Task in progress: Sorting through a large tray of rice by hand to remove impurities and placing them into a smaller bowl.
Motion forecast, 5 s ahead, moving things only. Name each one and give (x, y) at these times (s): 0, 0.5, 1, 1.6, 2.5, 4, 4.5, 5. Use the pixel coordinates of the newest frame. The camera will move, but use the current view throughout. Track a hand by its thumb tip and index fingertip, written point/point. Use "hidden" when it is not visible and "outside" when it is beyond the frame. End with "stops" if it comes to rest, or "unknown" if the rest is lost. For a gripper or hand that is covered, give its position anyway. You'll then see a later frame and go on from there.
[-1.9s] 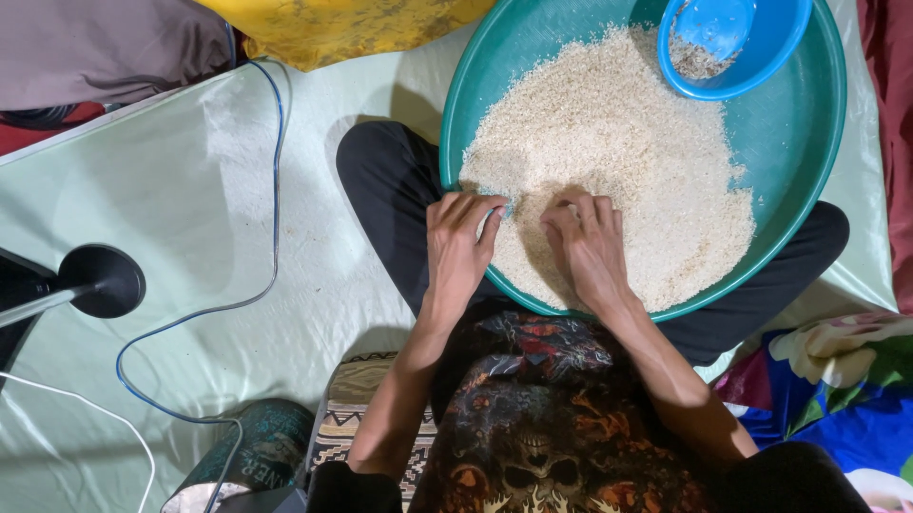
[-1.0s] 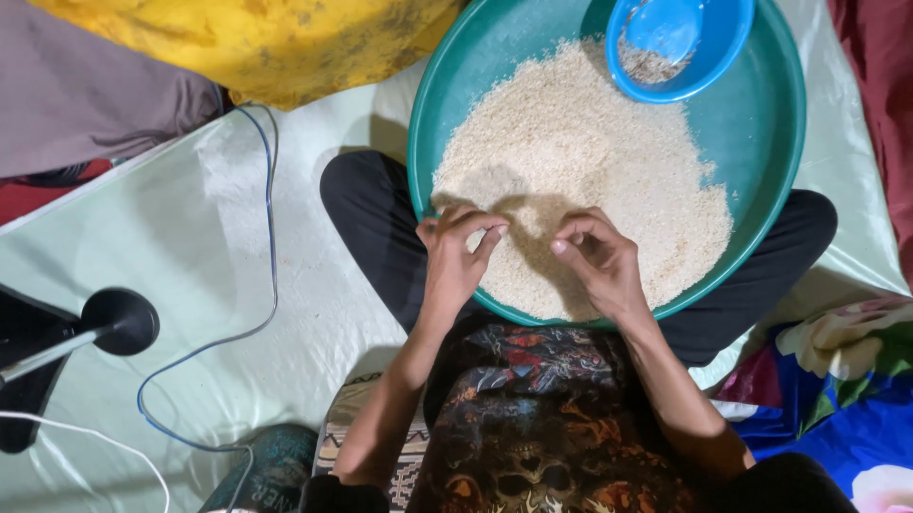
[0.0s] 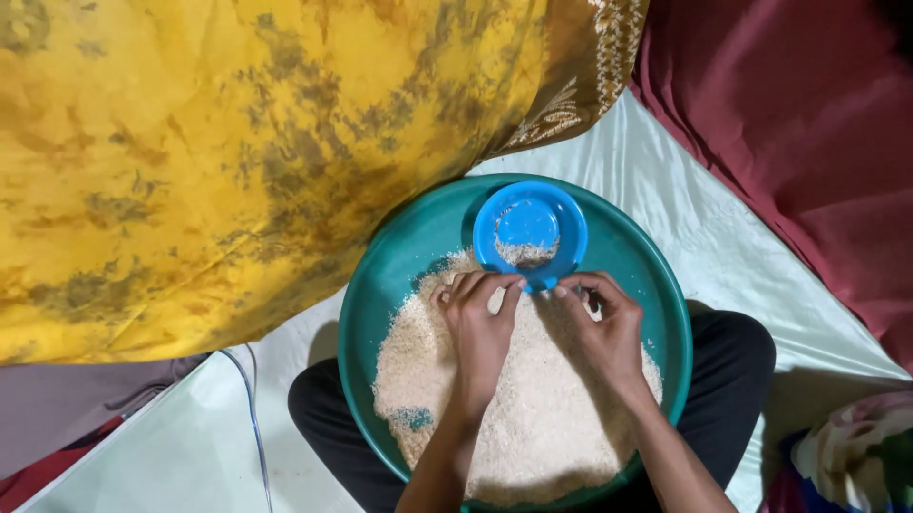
pile of white rice: (516, 382) (516, 382) (500, 398) (488, 395) (468, 370) (494, 369) stops
left hand: (522, 282)/(522, 281) (497, 285)/(496, 291) (416, 395)/(433, 382) (453, 385)/(439, 352) (414, 373)/(413, 362) (452, 357)/(458, 354) (459, 362)/(462, 358) (514, 273)/(513, 273)
right hand: (554, 293)/(559, 286) (574, 293)/(570, 288) (507, 342)/(513, 316) (493, 380)/(499, 343) (465, 379)/(461, 373) (520, 359)/(518, 356) (520, 362)/(519, 358) (557, 276)/(558, 275)

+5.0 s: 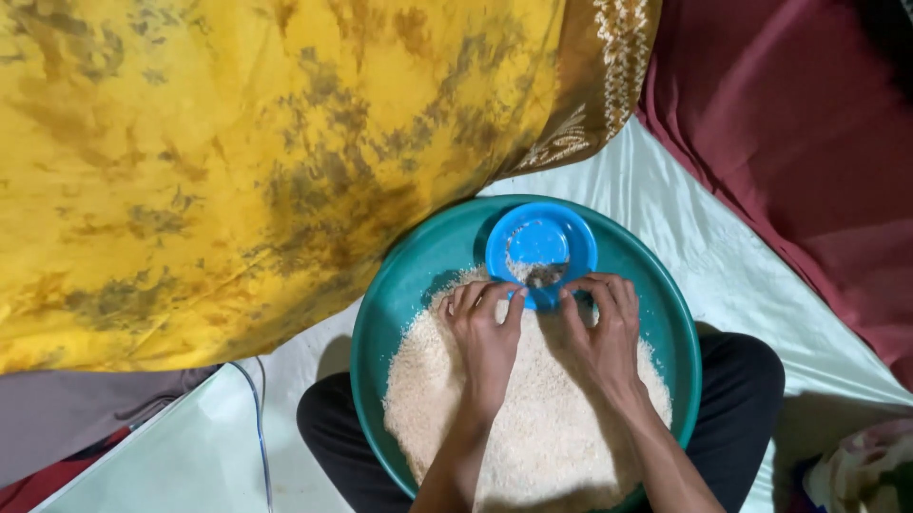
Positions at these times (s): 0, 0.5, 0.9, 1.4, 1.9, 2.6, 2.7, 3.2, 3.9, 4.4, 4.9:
pile of white rice: (525, 399) (525, 399) (525, 399) (499, 415) (499, 420) (495, 423) (494, 421) (499, 406) (496, 385) stops
left hand: (523, 292)/(523, 291) (496, 336)/(492, 323) (452, 416)/(427, 391) (460, 406)/(459, 372) (455, 446)/(454, 411) (415, 450)/(449, 415) (420, 449)/(450, 413) (455, 438)/(441, 405) (456, 382)/(460, 384) (454, 376)/(457, 376) (453, 374)/(457, 374)
right hand: (563, 294)/(565, 293) (590, 337)/(580, 323) (600, 415)/(593, 387) (487, 415)/(488, 373) (591, 416)/(599, 381) (480, 409)/(490, 360) (482, 426)/(486, 374) (536, 399)/(557, 360) (541, 330)/(528, 326) (529, 328)/(521, 323) (528, 330)/(528, 327)

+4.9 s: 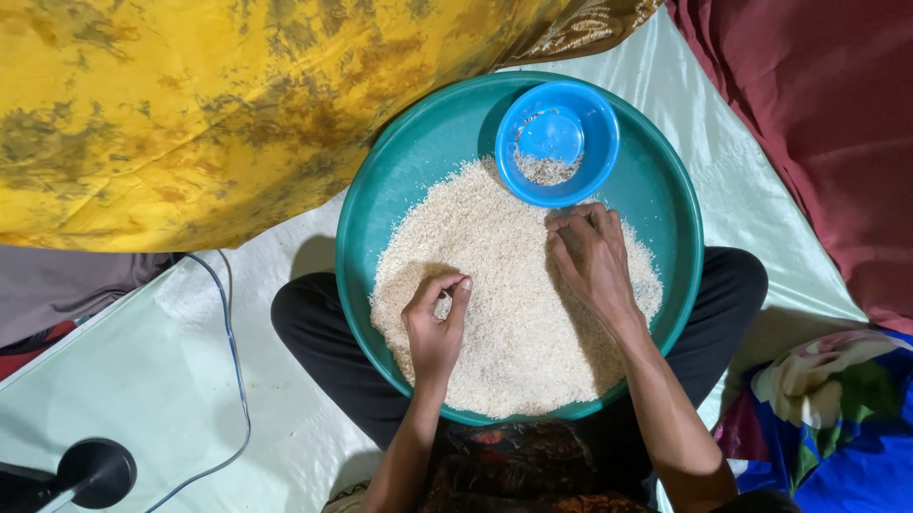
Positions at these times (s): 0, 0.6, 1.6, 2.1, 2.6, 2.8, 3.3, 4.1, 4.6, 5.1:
left hand: (470, 277)/(473, 278) (460, 274)/(462, 274) (464, 279)/(463, 278) (460, 276)/(462, 274) (452, 281)/(452, 276) (453, 284)/(453, 281) (520, 210)/(524, 206) (458, 268)/(456, 269) (432, 303)/(432, 303) (448, 309)/(446, 307)
right hand: (550, 237)/(550, 234) (564, 239)/(562, 239) (550, 239)/(543, 235) (550, 243)/(542, 241) (551, 244)/(545, 238) (550, 246)/(543, 240) (580, 235)/(571, 229) (528, 276)/(518, 272) (507, 290)/(503, 288) (516, 283)/(513, 276)

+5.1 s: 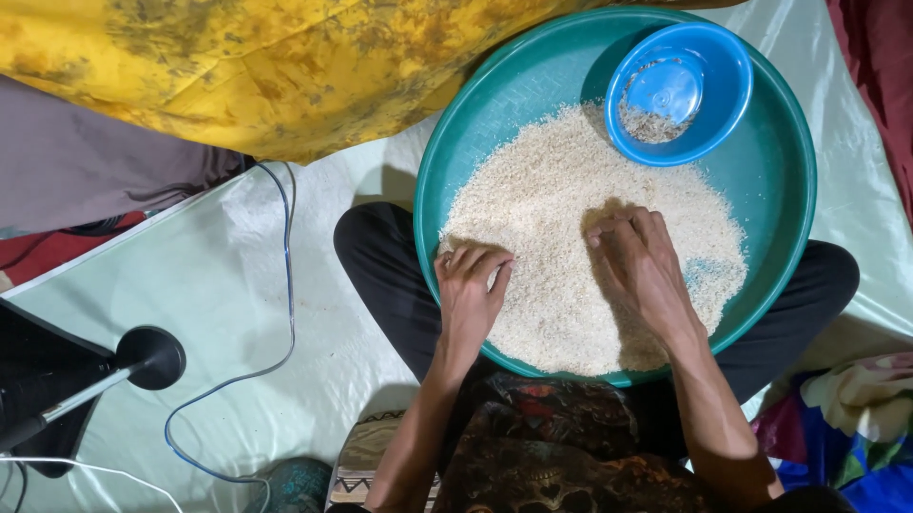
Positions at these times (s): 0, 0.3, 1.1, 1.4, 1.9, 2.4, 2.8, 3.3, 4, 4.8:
left hand: (514, 261)/(513, 259) (513, 262)/(515, 260) (538, 258)/(539, 255) (611, 205)/(614, 204) (612, 149)/(625, 133) (557, 208)/(557, 203) (563, 202)/(566, 195) (582, 195)/(586, 188) (614, 190)/(617, 182) (624, 190)/(622, 192)
right hand: (594, 245)/(592, 237) (592, 244)/(592, 241) (600, 244)/(599, 238) (659, 204)/(661, 204) (721, 176)/(713, 161) (637, 206)/(631, 201) (639, 201)/(630, 196) (658, 217)/(655, 214) (700, 155)/(696, 136) (713, 185)/(708, 178)

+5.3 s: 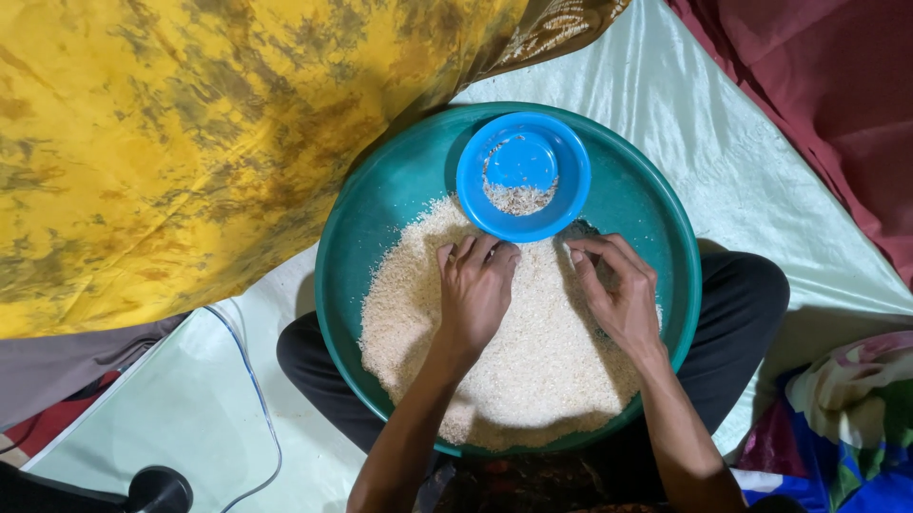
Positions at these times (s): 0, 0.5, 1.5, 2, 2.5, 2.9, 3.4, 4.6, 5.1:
left hand: (515, 255)/(516, 254) (510, 203)/(506, 169) (477, 292)/(484, 285) (483, 283)/(489, 284) (482, 241)/(485, 236) (474, 228)/(482, 215) (438, 325)/(439, 318) (476, 323)/(474, 318) (465, 318)/(469, 317)
right hand: (576, 253)/(567, 249) (574, 253)/(565, 247) (517, 293)/(514, 289) (526, 283)/(527, 281) (541, 235)/(541, 233) (547, 231)/(535, 215) (494, 335)/(484, 323) (507, 307)/(513, 299) (491, 304)/(495, 296)

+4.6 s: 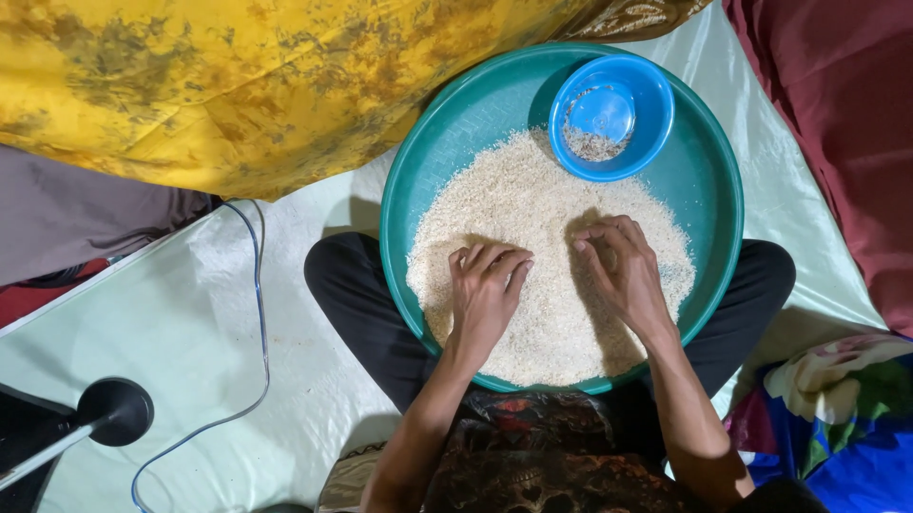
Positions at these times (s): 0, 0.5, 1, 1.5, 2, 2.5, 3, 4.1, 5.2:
pile of white rice: (544, 261) (544, 261) (544, 261) (544, 261) (544, 261) (555, 293) (556, 296) (551, 272) (552, 268)
left hand: (531, 263)/(530, 258) (526, 253)/(528, 254) (528, 246)/(531, 245) (595, 179)/(595, 175) (531, 182)/(525, 163) (528, 220)/(531, 206) (548, 309)/(555, 293) (513, 296)/(530, 293) (513, 346)/(510, 343)
right hand: (578, 244)/(579, 240) (562, 240)/(563, 234) (605, 235)/(596, 243) (640, 182)/(641, 175) (673, 205)/(663, 194) (588, 241)/(577, 223) (577, 315)/(568, 287) (568, 307)/(563, 302) (578, 305)/(575, 301)

